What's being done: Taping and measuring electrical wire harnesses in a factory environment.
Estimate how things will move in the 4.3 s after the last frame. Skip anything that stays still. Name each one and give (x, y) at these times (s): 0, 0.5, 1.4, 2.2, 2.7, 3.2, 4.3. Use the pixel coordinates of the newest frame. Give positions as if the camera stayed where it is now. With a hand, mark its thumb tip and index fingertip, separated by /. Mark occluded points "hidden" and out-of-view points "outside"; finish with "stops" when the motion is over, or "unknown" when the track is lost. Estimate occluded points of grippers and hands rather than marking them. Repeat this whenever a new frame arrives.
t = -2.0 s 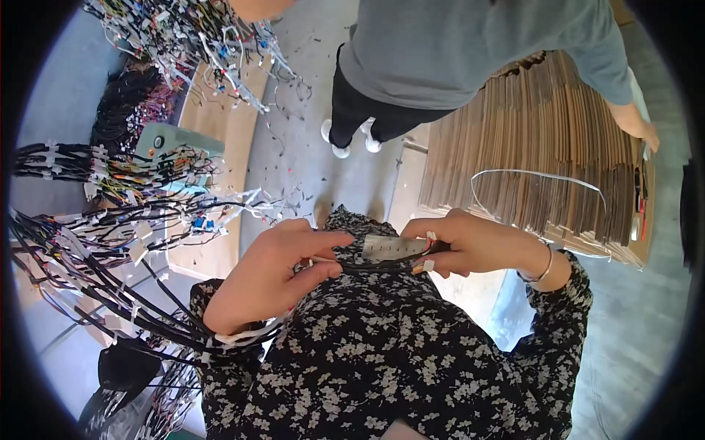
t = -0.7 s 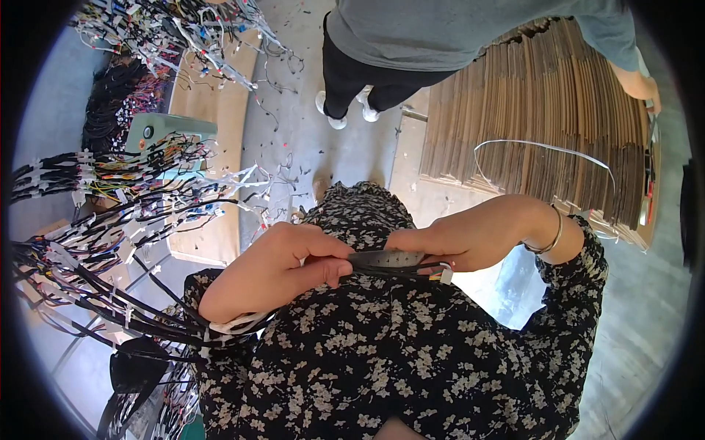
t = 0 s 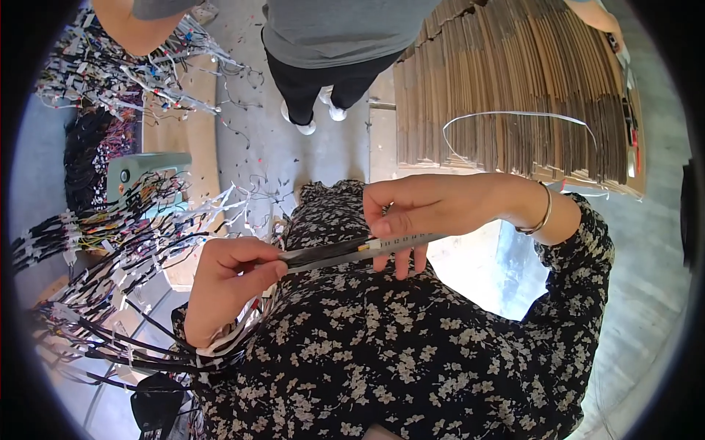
steel ruler: (361, 252) (401, 243) (443, 157) (517, 273) (671, 176) (636, 138) hidden
black and white wire harness: (280, 264) (277, 256) (288, 242) (321, 234) (573, 87) hidden (265, 173)
left hand: (281, 269)/(285, 260) (278, 264)/(280, 254) (284, 257)/(304, 236) (300, 246)/(301, 226) (236, 187)/(245, 188) (206, 80)/(204, 89) (284, 201)/(256, 147)
right hand: (376, 224)/(385, 236) (387, 229)/(392, 234) (418, 204)/(411, 201) (370, 239)/(369, 211) (618, 103)/(623, 103) (626, 98)/(625, 101) (344, 202)/(342, 179)

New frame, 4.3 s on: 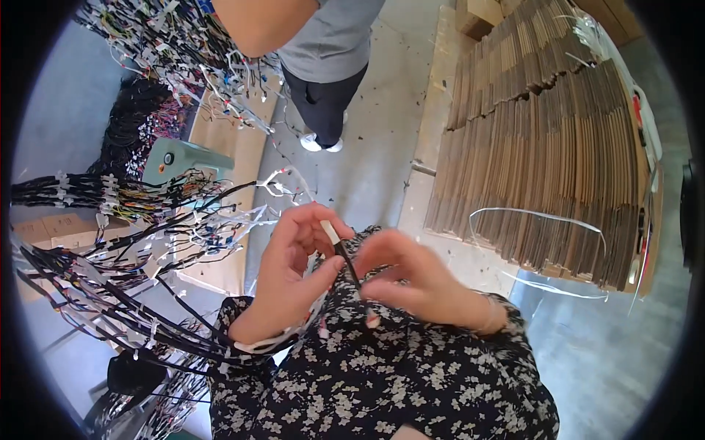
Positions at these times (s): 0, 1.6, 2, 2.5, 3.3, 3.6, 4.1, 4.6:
black and white wire harness: (334, 238) (278, 290) (314, 258) (325, 282) (336, 303) (340, 313) (339, 303) (349, 298)
left hand: (343, 264)/(334, 217) (238, 237)/(256, 248) (298, 268)/(311, 251) (319, 290)/(327, 278) (326, 309)/(326, 299) (332, 314)/(334, 303) (340, 311)/(335, 302) (344, 307)/(337, 301)
right hand: (388, 278)/(389, 257) (293, 308)/(297, 305) (354, 271)/(340, 281) (356, 286)/(336, 275) (355, 301)/(361, 296) (355, 310)/(361, 310) (361, 313)/(368, 301) (362, 303)/(366, 296)

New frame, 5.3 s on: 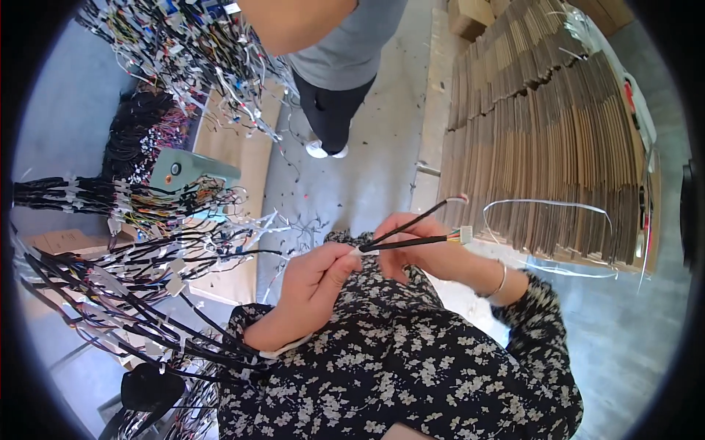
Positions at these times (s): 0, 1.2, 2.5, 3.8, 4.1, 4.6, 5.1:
black and white wire harness: (357, 252) (359, 228) (392, 256) (362, 221) (366, 222) (367, 224) (353, 231)
left hand: (352, 258)/(356, 257) (353, 236)/(353, 233) (382, 261)/(379, 257) (356, 237)/(354, 231) (359, 238)/(356, 234) (362, 235)/(357, 233) (352, 242)/(355, 236)
right hand: (385, 247)/(372, 250) (360, 227)/(359, 234) (390, 247)/(399, 256) (364, 226)/(359, 200) (372, 229)/(365, 221) (373, 223)/(373, 226) (390, 228)/(394, 239)

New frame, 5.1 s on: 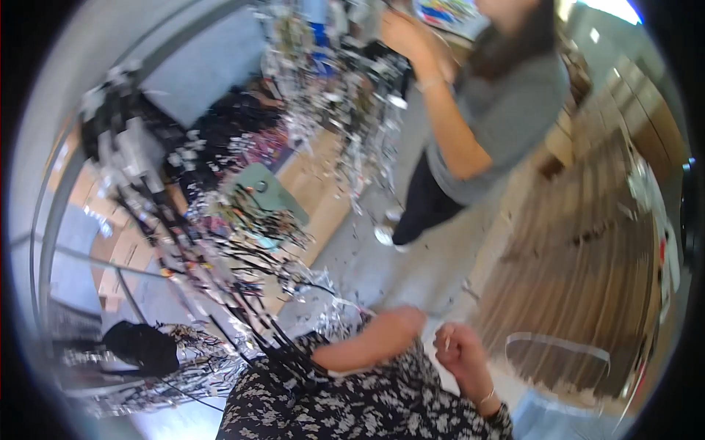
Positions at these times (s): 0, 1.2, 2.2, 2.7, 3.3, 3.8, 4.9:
black and white wire harness: (416, 321) (433, 323) (429, 321) (434, 322) (425, 322) (423, 316) (427, 310)
left hand: (413, 329)/(416, 325) (427, 322)/(432, 321) (425, 320)/(426, 329) (425, 328)/(430, 330) (423, 322)/(424, 328) (426, 317)/(425, 319) (420, 309)/(431, 318)
right hand: (450, 328)/(449, 337) (441, 326)/(447, 318) (435, 325)/(444, 321) (436, 330)/(441, 322) (422, 327)/(431, 324) (420, 318)/(430, 315) (444, 316)/(447, 301)

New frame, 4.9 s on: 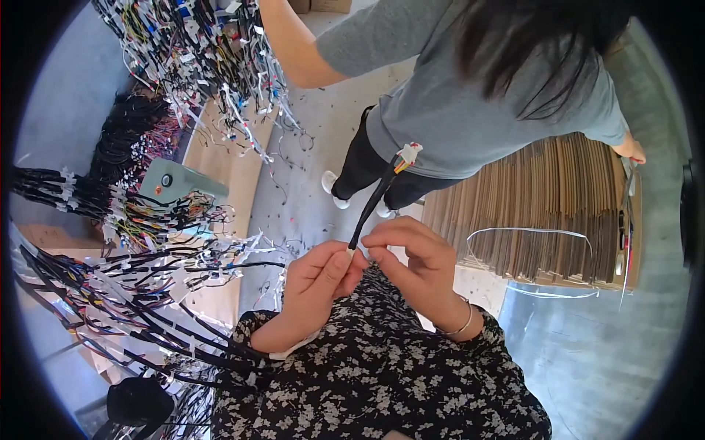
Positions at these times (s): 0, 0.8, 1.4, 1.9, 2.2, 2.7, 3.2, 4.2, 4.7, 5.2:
black and white wire harness: (350, 251) (359, 252) (370, 258) (376, 270) (374, 261) (374, 259) (338, 264) (306, 266) (349, 272) (342, 299)
left hand: (342, 253)/(361, 259) (355, 255)/(366, 259) (367, 261)/(372, 265) (372, 277)/(375, 272) (368, 269)/(375, 268) (369, 264)/(375, 268) (333, 271)/(347, 274) (294, 271)/(319, 266) (341, 274)/(357, 272) (321, 296)/(349, 312)
right hand: (376, 252)/(371, 233) (366, 256)/(374, 251) (376, 259)/(385, 259) (384, 257)/(391, 252) (389, 256)/(386, 252) (377, 261)/(384, 258) (310, 193)/(300, 183) (328, 271)/(326, 259) (365, 271)/(374, 267) (376, 255)/(376, 240)

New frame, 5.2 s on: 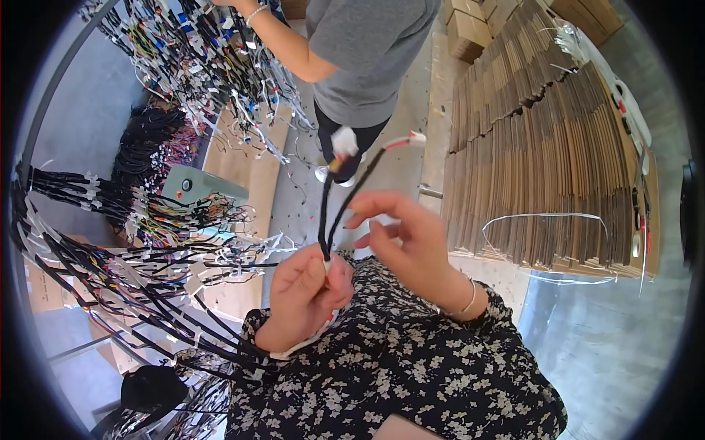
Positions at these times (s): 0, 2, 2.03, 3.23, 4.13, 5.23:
black and white wire harness: (327, 264) (392, 233) (398, 242) (394, 251) (389, 259) (387, 240)
left hand: (306, 259)/(337, 279) (370, 243)/(375, 244) (379, 244)/(383, 240) (383, 263)/(388, 245) (373, 272)/(382, 254) (378, 249)/(378, 239)
right hand: (363, 226)/(361, 210) (411, 257)/(414, 239) (418, 256)/(422, 240) (409, 270)/(400, 261) (406, 276)/(393, 269) (490, 228)/(514, 204)

